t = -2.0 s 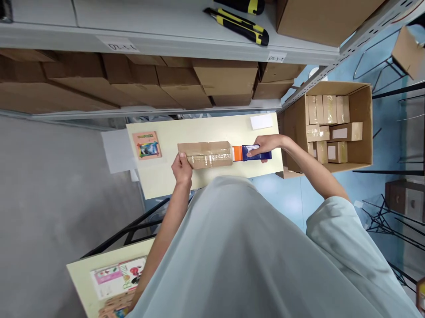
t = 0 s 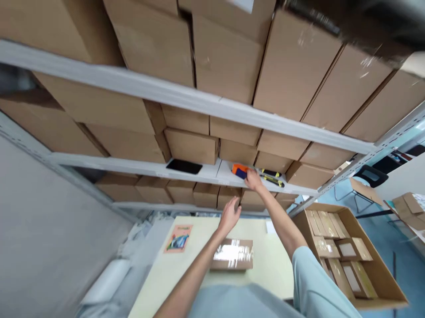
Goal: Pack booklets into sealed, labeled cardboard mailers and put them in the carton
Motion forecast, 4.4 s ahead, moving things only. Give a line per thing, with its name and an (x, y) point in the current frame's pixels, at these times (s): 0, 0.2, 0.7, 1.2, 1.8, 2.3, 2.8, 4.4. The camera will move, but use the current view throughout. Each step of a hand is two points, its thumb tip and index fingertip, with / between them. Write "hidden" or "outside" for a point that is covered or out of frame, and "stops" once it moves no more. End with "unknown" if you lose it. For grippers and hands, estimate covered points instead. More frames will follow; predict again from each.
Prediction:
small brown cardboard mailer box: (232, 254) (232, 254) (238, 252) (238, 253) (238, 253) (244, 246) (254, 243) (241, 244)
left hand: (238, 207)/(239, 198) (223, 228)/(220, 219) (234, 254)/(216, 243) (227, 246)/(220, 240) (226, 250)/(220, 241) (226, 246)/(227, 238) (235, 243)/(235, 235) (217, 248)/(218, 245)

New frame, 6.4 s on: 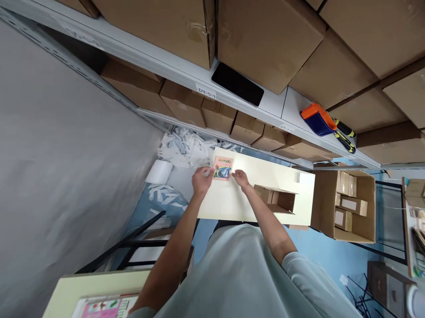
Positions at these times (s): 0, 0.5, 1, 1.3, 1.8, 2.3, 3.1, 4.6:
orange booklet with translucent wrap: (222, 168) (224, 165) (233, 176) (269, 199) (312, 218) (296, 207) (301, 209) (280, 198)
left hand: (212, 170)/(211, 170) (219, 171)/(216, 167) (227, 173)/(221, 173) (259, 197)/(249, 191) (307, 215)/(309, 209) (292, 207)/(290, 203) (300, 212)/(301, 208) (269, 208)/(268, 194)
right hand: (231, 173)/(233, 170) (227, 173)/(230, 171) (232, 177)/(237, 174) (274, 201)/(270, 198) (308, 215)/(302, 210) (297, 205)/(293, 202) (305, 208)/(301, 205) (288, 213)/(287, 201)

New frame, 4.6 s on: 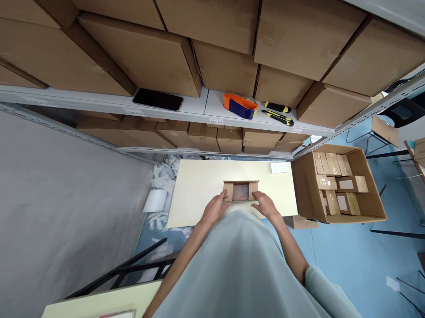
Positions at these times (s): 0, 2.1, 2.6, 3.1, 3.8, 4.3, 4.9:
orange and blue tape dispenser: (240, 106) hidden hidden (244, 172) (241, 198) (242, 210) (244, 220)

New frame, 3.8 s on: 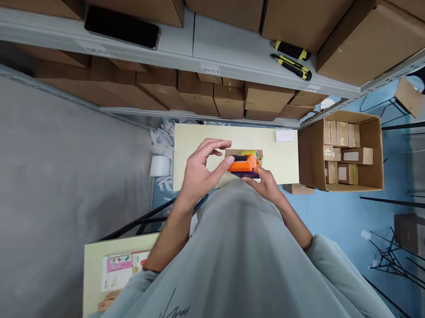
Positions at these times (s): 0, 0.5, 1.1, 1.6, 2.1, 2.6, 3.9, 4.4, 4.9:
orange and blue tape dispenser: (244, 164) (247, 177) (253, 186) (249, 159) (246, 157) (246, 159) (281, 158) (279, 160) (277, 159)
left hand: (232, 157)/(232, 144) (235, 169)/(235, 171) (231, 174)/(230, 177) (218, 162)/(218, 162) (221, 158)/(219, 159) (225, 159)/(222, 157) (227, 157)/(228, 160) stops
right hand: (240, 178)/(239, 168) (246, 189)/(251, 188) (251, 193)/(259, 194) (242, 168)/(253, 167) (238, 165)/(252, 162) (238, 166)/(251, 164) (279, 162)/(284, 165) (277, 164)/(283, 165) unknown

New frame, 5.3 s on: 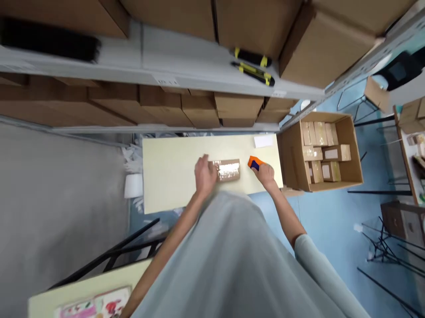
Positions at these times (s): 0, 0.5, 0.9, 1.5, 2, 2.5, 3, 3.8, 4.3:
orange and blue tape dispenser: (258, 165) (213, 87) (182, 48) (193, 56) stops
left hand: (216, 165)/(209, 155) (208, 116)/(201, 89) (194, 94)/(183, 61) (191, 181)/(180, 175) (223, 171)/(197, 166) (206, 167)/(195, 164) (203, 171)/(201, 166) (209, 182)/(207, 177) (210, 176)/(210, 172)
right hand: (253, 168)/(259, 170) (212, 103)/(216, 88) (185, 61)/(179, 50) (242, 162)/(244, 153) (227, 168)/(240, 161) (235, 165)/(242, 159) (238, 167)/(240, 161) (239, 182)/(239, 178) (243, 181)/(246, 176)

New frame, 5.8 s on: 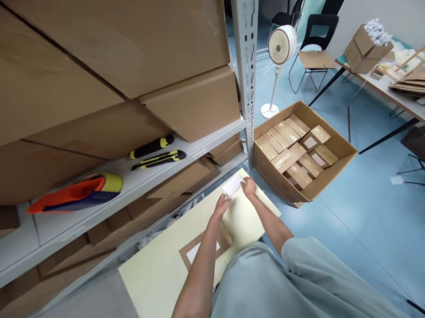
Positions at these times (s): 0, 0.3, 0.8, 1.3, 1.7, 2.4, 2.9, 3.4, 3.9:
white shipping label: (232, 185) (232, 184) (229, 185) (216, 195) (217, 195) (216, 199) (206, 245) (187, 273) outside
left hand: (234, 196)/(225, 190) (235, 197)/(228, 190) (227, 183)/(229, 185) (210, 202)/(207, 200) (212, 205)/(209, 195) (211, 209)/(207, 200) (194, 266)/(193, 251) (178, 298)/(189, 269) outside/(162, 315)
right hand: (242, 183)/(243, 180) (241, 181)/(241, 182) (233, 183)/(232, 183) (232, 193)/(222, 184) (232, 194)/(224, 184) (233, 192)/(225, 183) (215, 211)/(221, 222) (193, 273)/(206, 269) outside

